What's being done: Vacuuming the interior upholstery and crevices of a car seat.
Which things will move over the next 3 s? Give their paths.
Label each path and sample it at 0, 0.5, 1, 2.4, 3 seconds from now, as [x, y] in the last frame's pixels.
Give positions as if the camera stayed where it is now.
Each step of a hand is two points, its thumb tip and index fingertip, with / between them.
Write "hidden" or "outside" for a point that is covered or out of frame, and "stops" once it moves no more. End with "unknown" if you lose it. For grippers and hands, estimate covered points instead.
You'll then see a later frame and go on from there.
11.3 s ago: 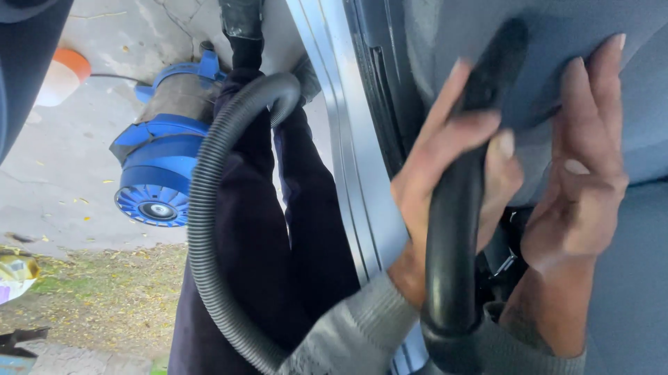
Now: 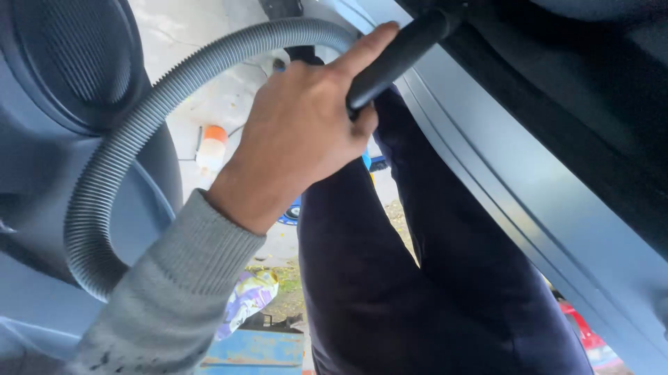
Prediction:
black vacuum nozzle with gray ribbed hose: [388, 65] outside hidden hidden hidden
left hand: [350, 103]/[368, 30] outside unknown

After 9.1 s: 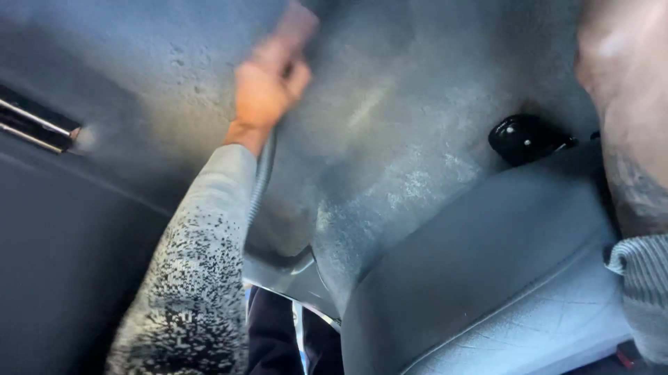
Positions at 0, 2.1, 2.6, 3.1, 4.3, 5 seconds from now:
black vacuum nozzle with gray ribbed hose: [289, 65] [377, 150] [288, 266] [331, 290] hidden outside
left hand: [309, 78]/[322, 38] [360, 182]/[371, 136] [305, 291]/[291, 256] [340, 310]/[325, 271] unknown

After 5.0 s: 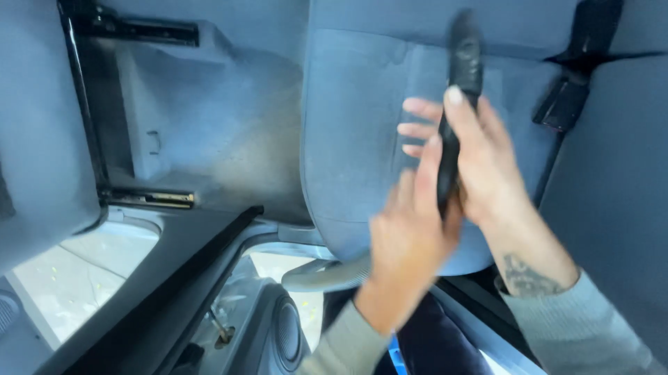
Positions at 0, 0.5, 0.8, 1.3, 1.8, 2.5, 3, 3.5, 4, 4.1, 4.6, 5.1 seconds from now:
black vacuum nozzle with gray ribbed hose: [454, 130] [447, 18] [343, 43] [330, 58] [344, 76] [344, 95] [326, 41] [357, 100] [380, 52] [373, 78] [391, 87] [395, 141]
left hand: [456, 197]/[428, 135] [392, 275]/[377, 239] [353, 264]/[352, 247] [324, 201]/[297, 181] [322, 192]/[293, 177] [319, 191]/[290, 177] [321, 190]/[291, 175] [321, 189]/[292, 173] [320, 191]/[290, 175] [321, 191]/[293, 174] [330, 193]/[315, 169] [328, 191]/[313, 168]
right hand: [464, 96]/[443, 83] [333, 55]/[339, 38] [333, 66]/[322, 45] [322, 78]/[314, 54] [341, 88]/[356, 66] [347, 105]/[363, 82] [317, 50]/[333, 50] [356, 114]/[351, 90] [376, 69]/[370, 48] [377, 97]/[364, 67] [390, 104]/[378, 76] [392, 150]/[378, 127]

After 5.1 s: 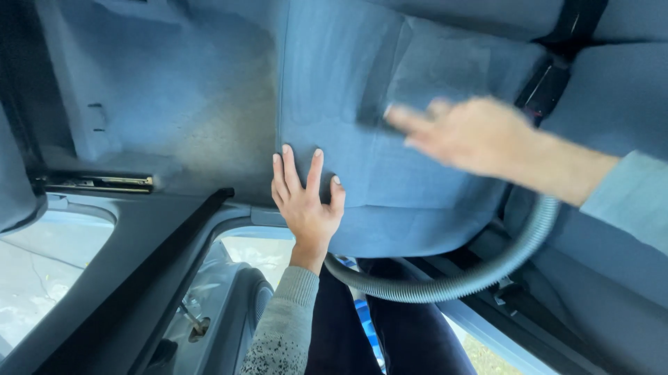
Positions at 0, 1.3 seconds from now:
black vacuum nozzle with gray ribbed hose: [417, 127] [390, 144]
right hand: [416, 138]/[398, 109] [390, 162]/[370, 127]

